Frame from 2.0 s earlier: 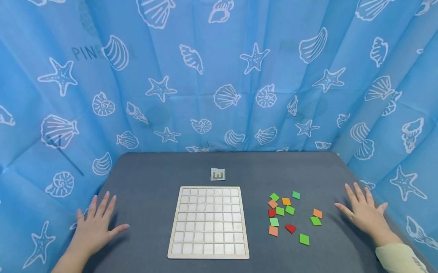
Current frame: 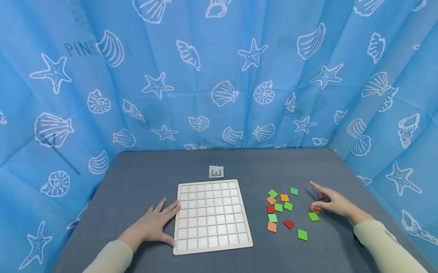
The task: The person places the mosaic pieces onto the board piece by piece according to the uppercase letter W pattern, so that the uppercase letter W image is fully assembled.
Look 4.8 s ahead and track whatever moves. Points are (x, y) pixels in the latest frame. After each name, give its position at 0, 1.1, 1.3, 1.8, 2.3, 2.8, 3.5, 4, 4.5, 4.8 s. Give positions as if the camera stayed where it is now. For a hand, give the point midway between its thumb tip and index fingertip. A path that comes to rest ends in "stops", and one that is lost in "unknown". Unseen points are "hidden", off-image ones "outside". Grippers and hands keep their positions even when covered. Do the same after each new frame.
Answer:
teal green square tile: (294, 191) (294, 191) (294, 191) (294, 191) (297, 192) (297, 189) (276, 186) (261, 185) (244, 191) (236, 196)
right hand: (314, 192) (298, 191) (297, 192) (297, 193) (298, 195) (300, 188) (282, 186) (267, 185) (250, 191) (243, 195)

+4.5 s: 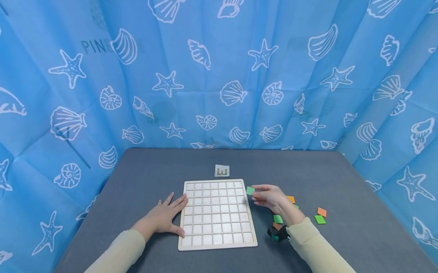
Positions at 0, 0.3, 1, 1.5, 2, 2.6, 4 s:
teal green square tile: (250, 190) (242, 195) (233, 198) stops
right hand: (256, 191) (248, 195) (240, 196) (239, 196) (254, 190) (285, 183) (296, 201)

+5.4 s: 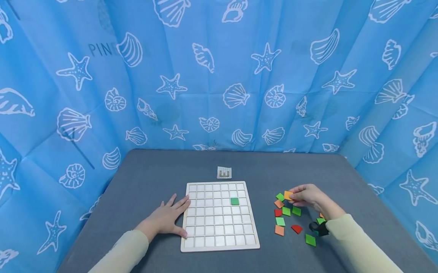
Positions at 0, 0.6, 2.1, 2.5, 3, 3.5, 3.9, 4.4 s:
yellow-orange square tile: (288, 195) (274, 195) (242, 208) (238, 209) stops
right hand: (294, 196) (279, 195) (248, 206) (245, 206) (243, 206) (244, 205) (252, 201) (267, 193)

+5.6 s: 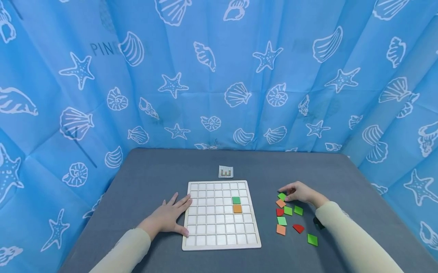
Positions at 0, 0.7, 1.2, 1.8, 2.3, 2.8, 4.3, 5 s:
lime green square tile: (282, 196) (285, 196) (284, 194) (283, 191) (279, 194) (270, 199) (246, 218) (240, 217)
right hand: (286, 196) (289, 198) (290, 193) (288, 191) (284, 194) (276, 197) (253, 216) (246, 216)

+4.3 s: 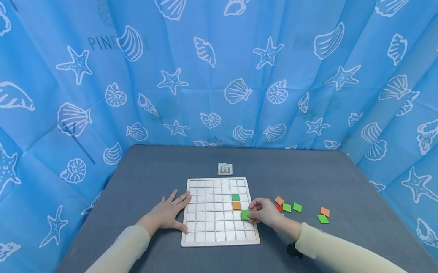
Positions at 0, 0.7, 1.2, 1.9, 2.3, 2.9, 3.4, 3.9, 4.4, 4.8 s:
red quarter-circle tile: (280, 209) (280, 209) (280, 209) (280, 209) (280, 209) (280, 209) (280, 209) (277, 207) (277, 201) (267, 203)
right hand: (252, 213) (245, 213) (244, 213) (263, 198) (277, 197) (281, 208) (280, 209) (280, 210) (279, 204) (271, 204)

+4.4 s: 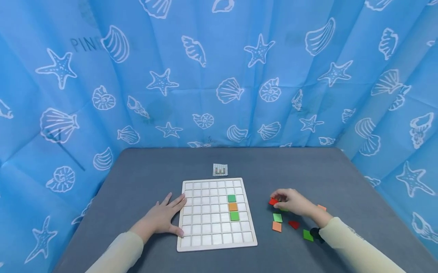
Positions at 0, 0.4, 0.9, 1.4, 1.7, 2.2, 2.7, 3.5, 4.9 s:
red quarter-circle tile: (272, 202) (263, 203) (247, 219) (237, 227) stops
right hand: (275, 204) (266, 204) (249, 220) (240, 229) (238, 230) (242, 231) (242, 230) (244, 229) (287, 209)

